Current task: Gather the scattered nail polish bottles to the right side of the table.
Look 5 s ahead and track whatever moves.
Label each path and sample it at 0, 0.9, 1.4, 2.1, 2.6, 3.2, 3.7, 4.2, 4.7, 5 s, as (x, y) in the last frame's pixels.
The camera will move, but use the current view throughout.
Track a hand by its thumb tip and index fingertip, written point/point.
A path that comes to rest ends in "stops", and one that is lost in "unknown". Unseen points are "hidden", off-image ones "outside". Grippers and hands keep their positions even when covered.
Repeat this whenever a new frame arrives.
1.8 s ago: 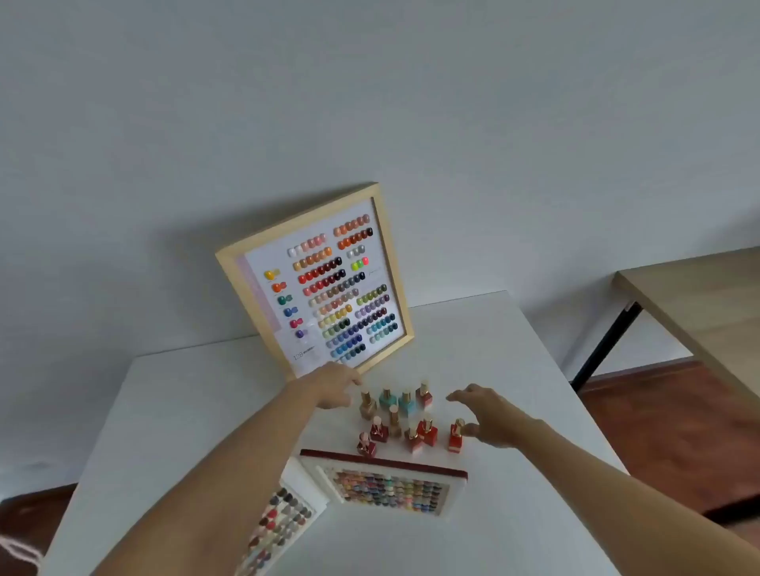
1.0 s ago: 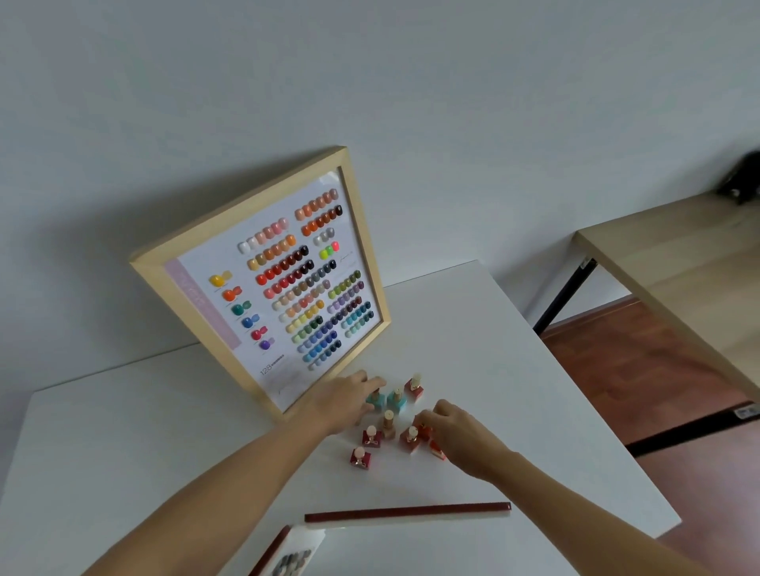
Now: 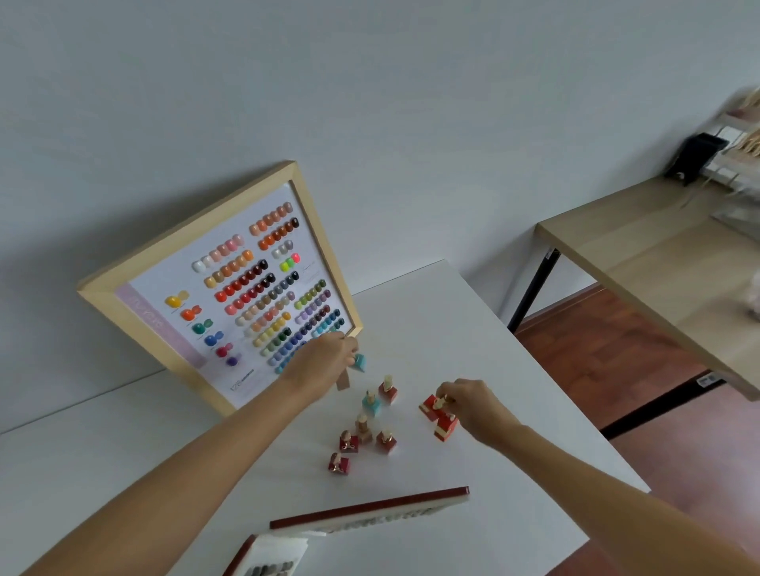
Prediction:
red nail polish bottle: (431, 407) (528, 368) stops
orange-red nail polish bottle: (445, 426) (540, 386) stops
teal nail polish bottle: (359, 361) (513, 366) (518, 368) (511, 368) stops
teal nail polish bottle: (370, 403) (370, 403) (370, 403) (370, 403) (370, 403) (380, 401) (451, 396) (531, 413) (534, 402) (536, 402)
beige nail polish bottle: (343, 378) (513, 381) (519, 379) (512, 380) stops
beige nail polish bottle: (363, 429) (363, 429) (363, 429) (363, 429) (366, 427) (363, 431) (401, 378) (505, 403) (518, 395) (520, 395)
dark red nail polish bottle: (349, 442) (349, 442) (349, 442) (349, 442) (356, 444) (353, 448) (386, 397) (485, 421) (499, 411) (499, 408)
dusty pink nail polish bottle: (388, 391) (388, 391) (388, 391) (388, 391) (388, 391) (389, 401) (462, 404) (544, 422) (546, 417) (547, 414)
left hand: (352, 351)/(351, 349) (513, 353)/(512, 356) (531, 366)/(521, 348) (370, 390)/(368, 368) (366, 420)/(365, 414) (365, 420)/(364, 418) (401, 369)/(401, 367) (507, 394)/(500, 394) (525, 394)/(526, 387) (523, 390)/(528, 379)
right hand: (446, 400)/(439, 396) (549, 363)/(537, 358) (545, 378)/(541, 343) (450, 387)/(442, 356) (385, 391)/(362, 374) (387, 390)/(372, 387) (463, 387)/(454, 383) (556, 411)/(542, 403) (553, 394)/(543, 389) (554, 399)/(546, 382)

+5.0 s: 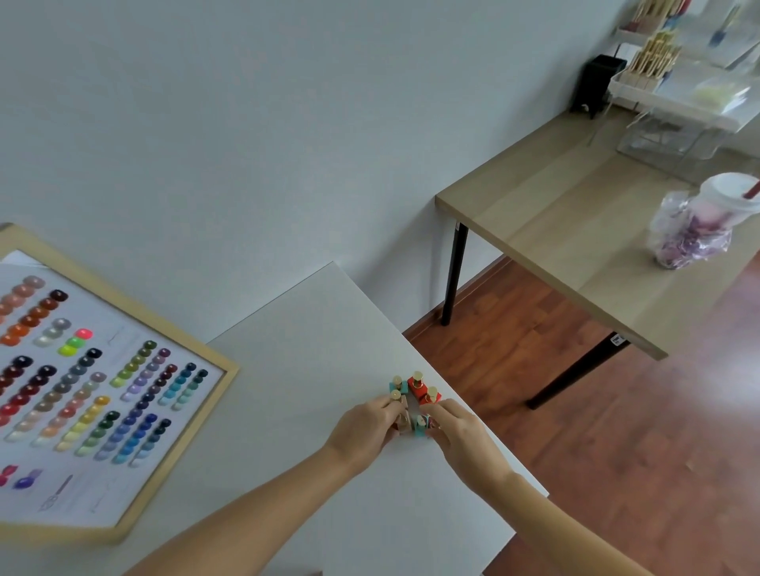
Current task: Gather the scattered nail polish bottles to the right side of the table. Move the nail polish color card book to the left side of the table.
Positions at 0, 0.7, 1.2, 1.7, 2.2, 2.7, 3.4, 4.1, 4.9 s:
dark red nail polish bottle: (205, 553) (205, 553) (205, 554) (216, 549) (305, 482) (388, 447) (392, 441) hidden hidden
rose brown nail polish bottle: (257, 509) (257, 509) (261, 514) (275, 507) (352, 465) (407, 449) (408, 446) hidden hidden
left hand: (397, 422)/(405, 405) (225, 493)/(226, 468) (179, 570)/(196, 535) (198, 547)/(206, 538) (285, 479)/(295, 471) (377, 451)/(380, 447) (387, 440)/(385, 443) (243, 508)/(241, 471) outside
right hand: (427, 429)/(419, 409) (321, 492)/(312, 485) (255, 520)/(226, 515) (289, 496)/(262, 508) (356, 460)/(340, 457) (417, 445)/(405, 443) (405, 443)/(401, 438) (355, 480)/(351, 461) outside

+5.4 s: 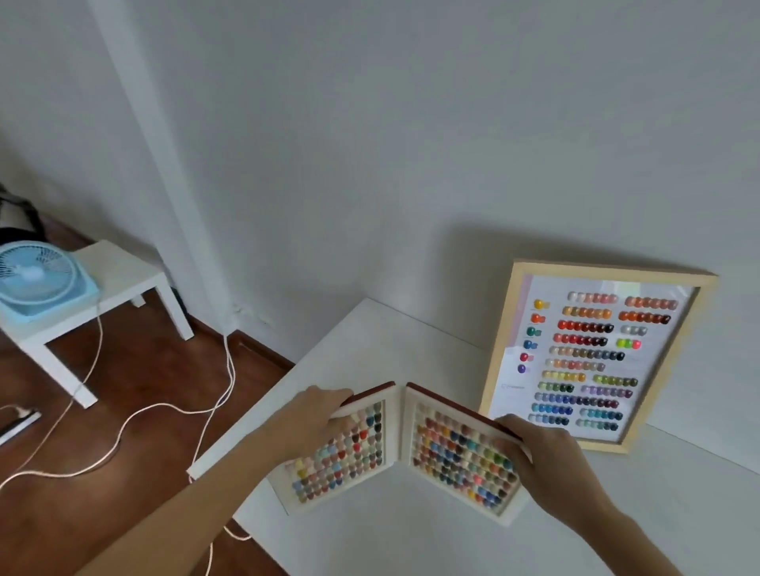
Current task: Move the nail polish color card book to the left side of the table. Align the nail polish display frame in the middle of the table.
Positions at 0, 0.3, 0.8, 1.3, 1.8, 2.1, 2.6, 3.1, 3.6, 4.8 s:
wooden nail polish display frame: (588, 356) (588, 356) (588, 356) (588, 356) (588, 356) (588, 356) (569, 346) (569, 343) (580, 329) (573, 322)
nail color card book: (401, 442) (336, 387) (309, 357) (313, 353) (302, 353) stops
left hand: (352, 419)/(353, 411) (297, 364)/(293, 365) (275, 332)/(271, 335) (281, 328)/(272, 328) (395, 314)/(396, 285) (494, 342)/(487, 308) (504, 360)/(496, 318) (495, 342)/(488, 307) (502, 318)/(499, 283) (504, 324)/(494, 282)
right hand: (491, 441)/(490, 437) (403, 364)/(400, 359) (361, 319)/(359, 317) (362, 316)/(361, 311) (460, 323)/(458, 315) (601, 362)/(596, 350) (651, 371)/(680, 353) (647, 383)/(669, 362) (650, 381)/(673, 359) (668, 385)/(710, 355)

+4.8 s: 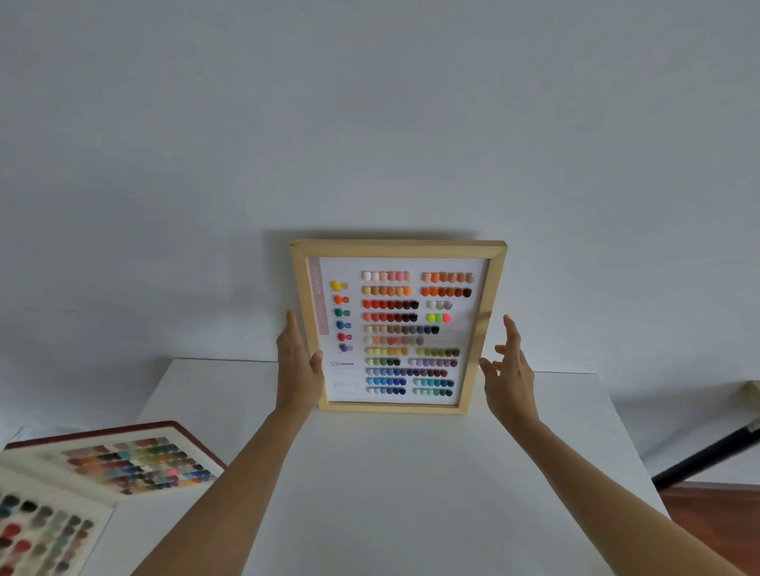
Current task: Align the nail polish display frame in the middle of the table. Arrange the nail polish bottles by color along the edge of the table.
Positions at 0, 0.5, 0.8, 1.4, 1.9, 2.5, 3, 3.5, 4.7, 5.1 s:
red nail polish bottle: hidden hidden hidden outside outside (686, 529) (629, 456) (638, 453) (621, 422) (614, 383)
orange-red nail polish bottle: hidden hidden hidden outside outside (703, 559) (641, 476) (647, 475) (620, 434) (612, 395)
dark red nail polish bottle: hidden outside outside outside outside (605, 575) (587, 522) (571, 477) (570, 426) (584, 383)
dark red nail polish bottle: hidden outside outside outside outside outside (588, 542) (570, 493) (570, 439) (583, 394)
left hand: (320, 352)/(291, 309) (356, 407)/(343, 367) (445, 478)/(445, 446) outside outside (609, 562)/(609, 562) (558, 490)/(567, 483) (574, 491)/(572, 455) (575, 450)/(563, 423) (587, 404)/(576, 383)
right hand: (483, 355)/(505, 315) (532, 421)/(530, 395) (611, 506)/(598, 491) outside outside (691, 524)/(680, 513) (641, 463)/(626, 450) (626, 477)/(634, 431) (607, 446)/(608, 426) (605, 410)/(605, 392)

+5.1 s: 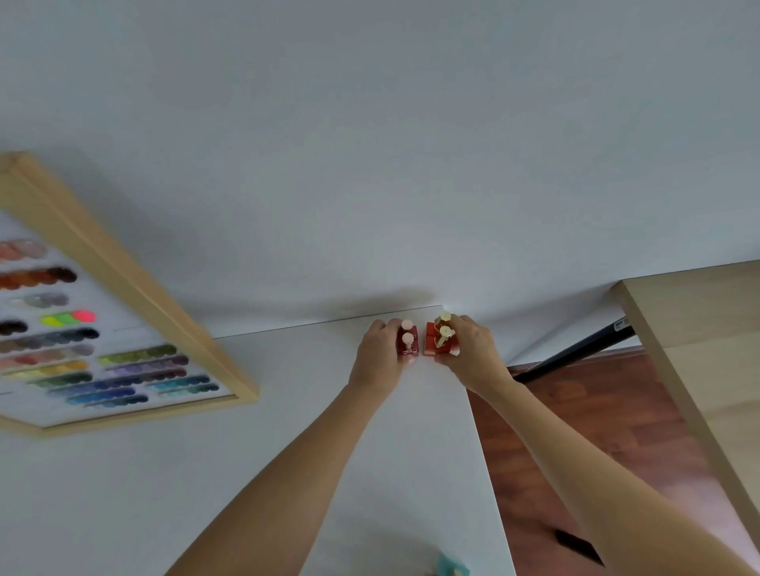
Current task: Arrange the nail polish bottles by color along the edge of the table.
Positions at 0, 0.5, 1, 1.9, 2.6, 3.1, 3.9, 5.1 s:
red nail polish bottle: (442, 328) (435, 299) stops
orange-red nail polish bottle: (441, 342) (439, 314) stops
teal nail polish bottle: outside outside outside outside outside (479, 561) (450, 563) (385, 322)
beige nail polish bottle: outside outside outside outside outside outside outside (364, 313)
beige nail polish bottle: outside outside outside outside outside outside outside (365, 325)
dark red nail polish bottle: (407, 331) (414, 303) (414, 302) (417, 330) (417, 330) (417, 330) (417, 330) hidden
dark red nail polish bottle: (407, 346) (416, 318) (416, 316) (416, 344) (416, 344) (416, 344) (416, 344) hidden
left hand: (414, 355)/(406, 327) (415, 327)/(408, 324) (414, 334)/(404, 333) outside outside outside outside (362, 324)/(364, 312)
right hand: (439, 357)/(440, 332) (439, 327)/(438, 305) (443, 326)/(439, 305) outside outside outside/(490, 568) outside/(448, 561) (402, 326)/(388, 318)

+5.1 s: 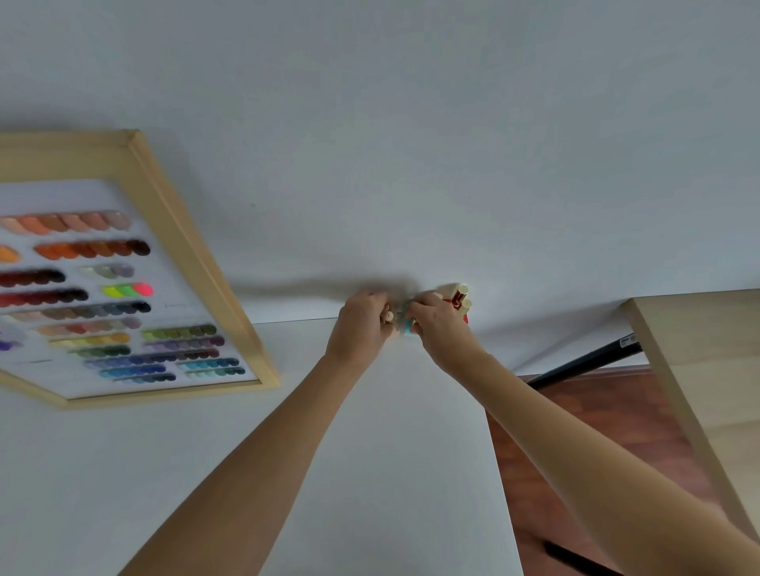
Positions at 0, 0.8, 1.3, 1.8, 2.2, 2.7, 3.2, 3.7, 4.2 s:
dusty pink nail polish bottle: outside outside outside outside outside outside outside outside (368, 456)
rose brown nail polish bottle: outside outside outside outside outside outside outside outside (372, 475)
left hand: (387, 322)/(389, 310) (410, 340)/(396, 331) (409, 335)/(397, 326) (401, 378)/(371, 348) outside outside outside outside (377, 500)/(372, 463)
right hand: (424, 326)/(410, 318) (450, 338)/(459, 315) (450, 329)/(451, 327) (474, 376)/(480, 348) outside outside outside outside (452, 429)/(447, 407)

